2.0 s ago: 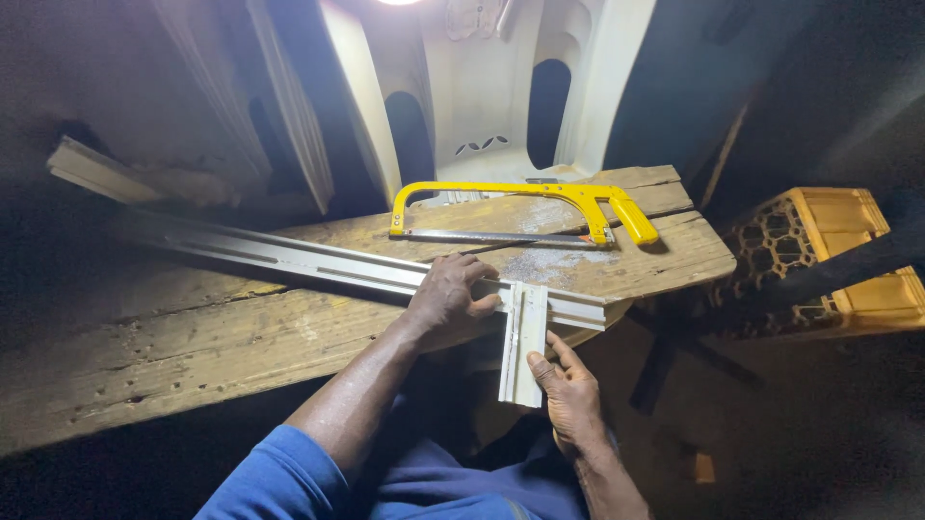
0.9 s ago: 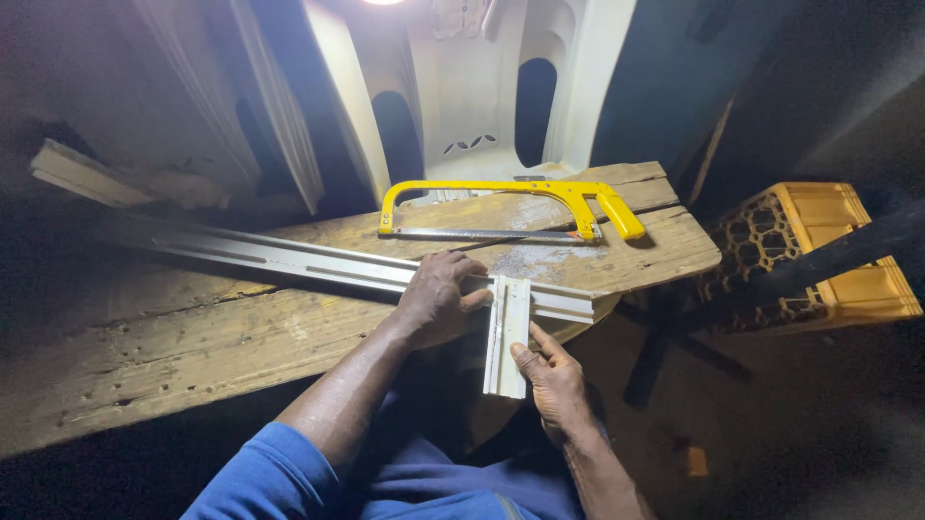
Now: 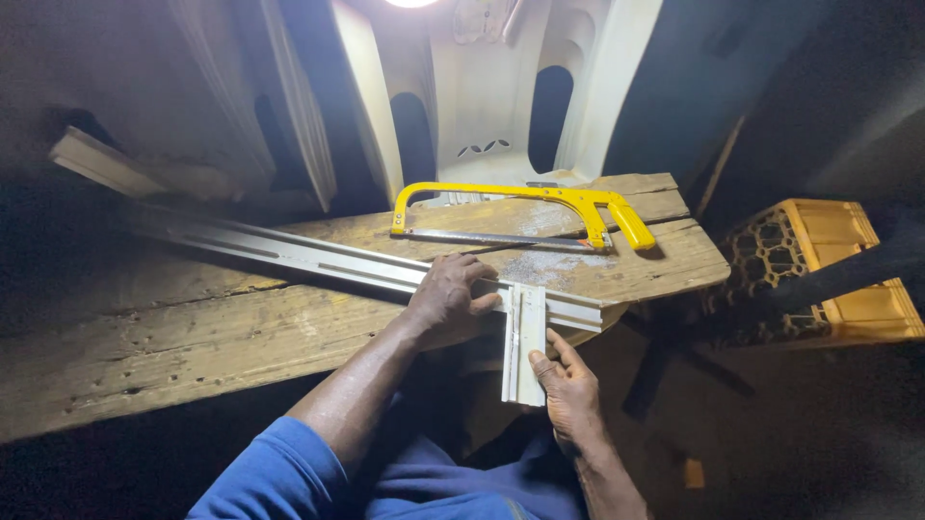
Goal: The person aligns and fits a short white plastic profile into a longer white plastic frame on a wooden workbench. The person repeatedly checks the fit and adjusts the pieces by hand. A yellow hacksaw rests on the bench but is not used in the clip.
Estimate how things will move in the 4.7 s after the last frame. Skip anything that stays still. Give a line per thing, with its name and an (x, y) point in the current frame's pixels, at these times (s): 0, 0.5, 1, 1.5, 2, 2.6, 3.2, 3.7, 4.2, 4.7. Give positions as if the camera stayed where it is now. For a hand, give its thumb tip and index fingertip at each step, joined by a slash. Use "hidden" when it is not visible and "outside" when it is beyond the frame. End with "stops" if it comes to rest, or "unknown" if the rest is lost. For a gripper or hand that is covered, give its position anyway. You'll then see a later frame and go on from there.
short white profile piece: (525, 344) (516, 343) (508, 343) (515, 346) (531, 339) (569, 317) (583, 222) (527, 161) (500, 173) (506, 174)
right hand: (533, 354)/(544, 330) (524, 354)/(535, 326) (517, 356)/(512, 344) (525, 358)/(518, 346) (543, 350)/(533, 342) (579, 327)/(579, 314) (595, 247)/(609, 225) (561, 169)/(548, 151) (541, 165)/(516, 156) (601, 260)/(598, 248)

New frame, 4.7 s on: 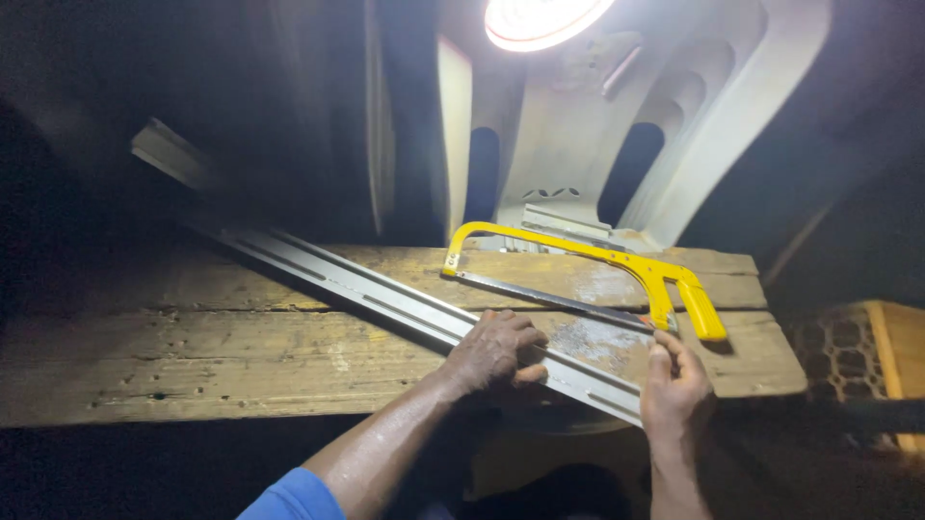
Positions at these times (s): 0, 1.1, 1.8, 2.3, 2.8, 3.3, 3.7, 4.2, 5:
long white slotted frame rail: (410, 306) (416, 304) (418, 326) (403, 332) (397, 324) (390, 330) (390, 331) (395, 328) (388, 331)
left hand: (525, 366)/(543, 347) (491, 364)/(504, 321) (505, 393)/(508, 355) (495, 386)/(496, 338) (495, 362)/(497, 340) (472, 363)/(481, 344) (474, 361)/(483, 344) (500, 355)/(487, 346) (514, 377)/(498, 334)
right hand: (661, 350)/(659, 335) (642, 386)/(647, 389) (679, 403)/(684, 406) (661, 378)/(673, 373) (654, 366)/(674, 351) (652, 374)/(663, 354) (653, 374)/(666, 354) (654, 376)/(667, 359) (651, 353)/(669, 350)

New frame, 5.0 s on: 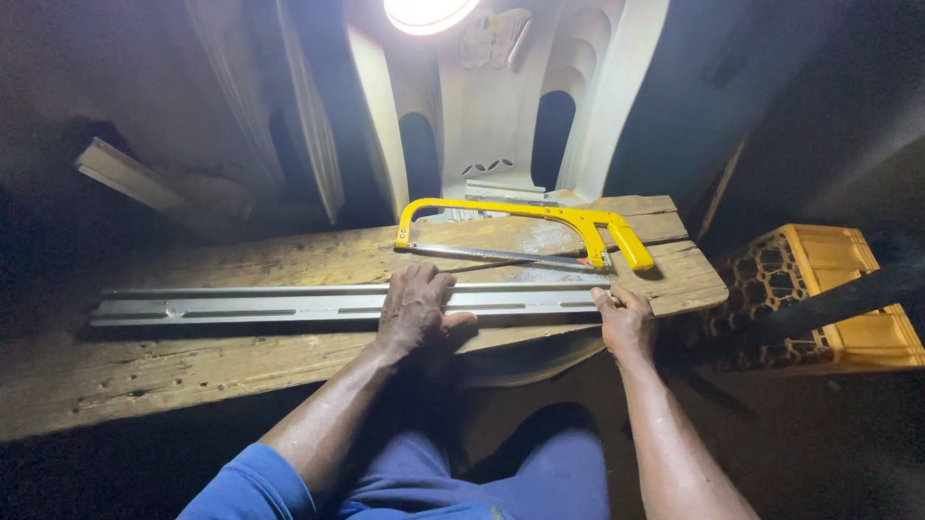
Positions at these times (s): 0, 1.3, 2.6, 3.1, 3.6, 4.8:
long white slotted frame rail: (354, 305) (355, 312) (363, 292) (362, 295) (358, 283) (349, 303)
left hand: (472, 321)/(451, 286) (474, 322)/(460, 297) (475, 292)/(460, 295) (473, 303)/(458, 292) (484, 283)/(469, 287) (493, 317)/(472, 302)
right hand: (596, 290)/(612, 286) (604, 302)/(613, 299) (526, 331)/(524, 297) (546, 319)/(557, 298) (543, 301)/(555, 274) (554, 327)/(578, 301)

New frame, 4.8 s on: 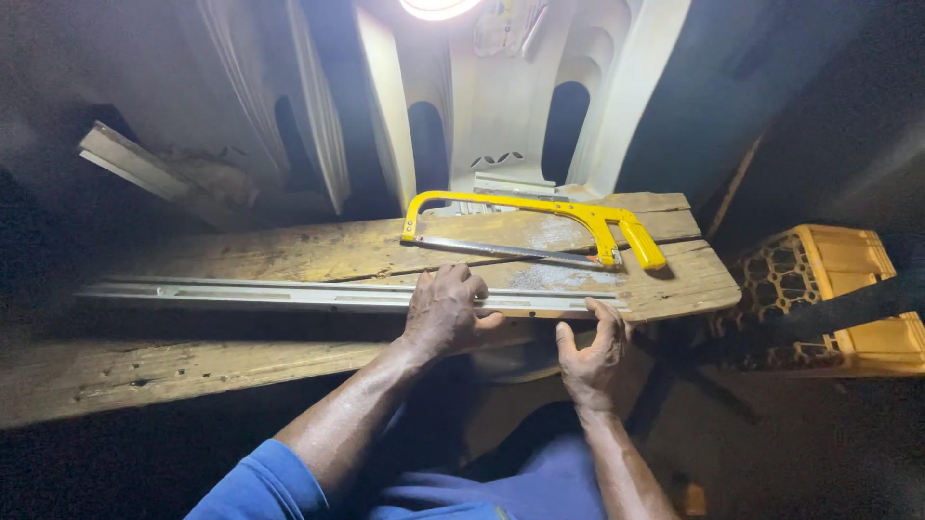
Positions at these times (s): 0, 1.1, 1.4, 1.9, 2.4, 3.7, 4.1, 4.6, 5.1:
long white slotted frame rail: (354, 298) (358, 305) (359, 304) (363, 280) stops
left hand: (501, 315)/(480, 299) (508, 327)/(481, 306) (492, 323)/(482, 308) (500, 284)/(486, 283) stops
right hand: (563, 327)/(589, 301) (561, 332)/(571, 319) (559, 326)/(572, 313) (551, 307)/(560, 288) (647, 256)/(662, 245) (640, 263)/(660, 254) (574, 295)/(583, 278) (527, 317)/(543, 281) (523, 323)/(556, 283)

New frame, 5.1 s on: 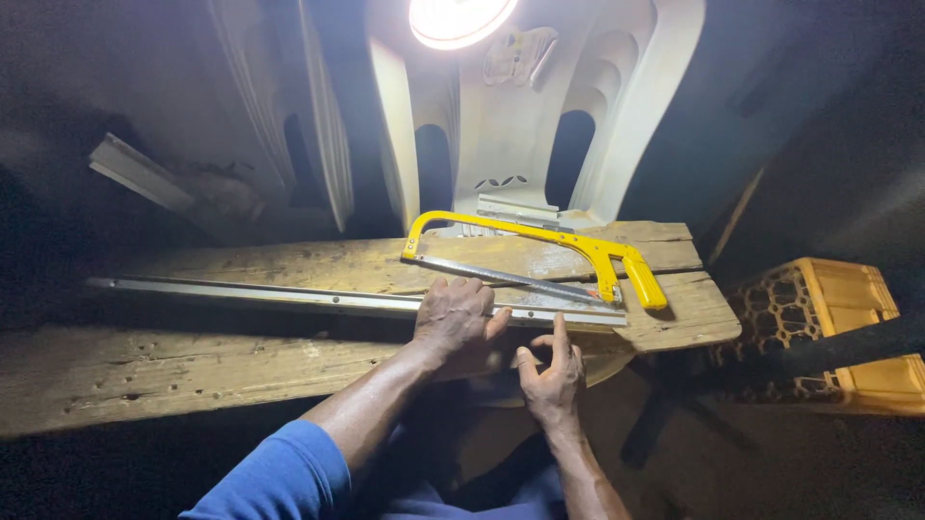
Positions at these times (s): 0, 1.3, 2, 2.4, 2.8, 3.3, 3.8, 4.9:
short white profile piece: (517, 209) (517, 209) (517, 209) (517, 209) (513, 209) (543, 190) (583, 297) (585, 298)
left hand: (508, 313)/(484, 307) (498, 313)/(483, 304) (504, 315)/(486, 305) (513, 305)/(486, 303) (512, 301)/(487, 298) (513, 305)/(487, 300) (520, 310)/(486, 297) (504, 300)/(509, 293)
right hand: (522, 352)/(557, 313) (495, 354)/(512, 312) (523, 315)/(525, 298) (537, 213)/(539, 205) (537, 217)/(525, 215) (568, 203)/(556, 192) (563, 280)/(551, 287) (568, 284)/(557, 291)

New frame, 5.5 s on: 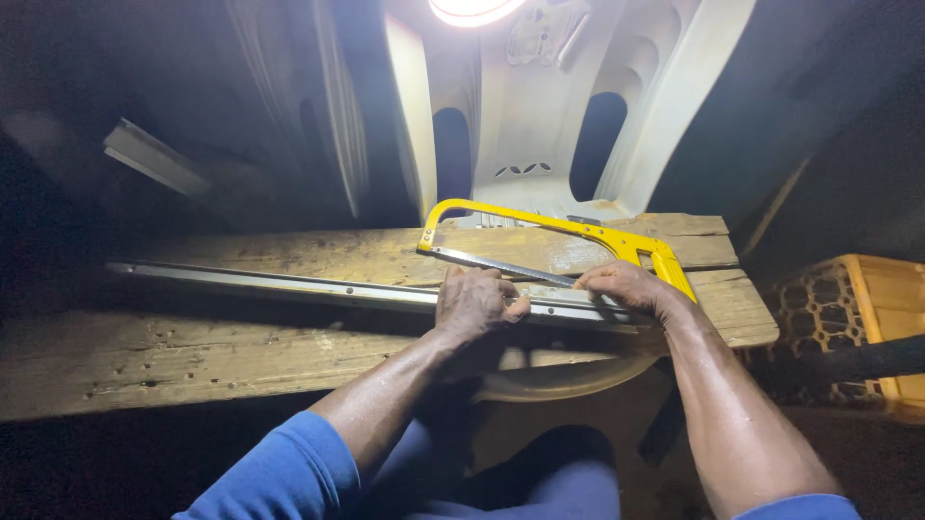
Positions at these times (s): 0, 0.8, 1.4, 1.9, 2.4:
short white profile piece: (607, 300) (555, 233) (531, 197) (544, 197) (544, 197)
right hand: (587, 284)/(576, 289) (586, 251)/(575, 243) (564, 204)/(543, 199) (682, 277)/(705, 264) (678, 260)/(694, 260)

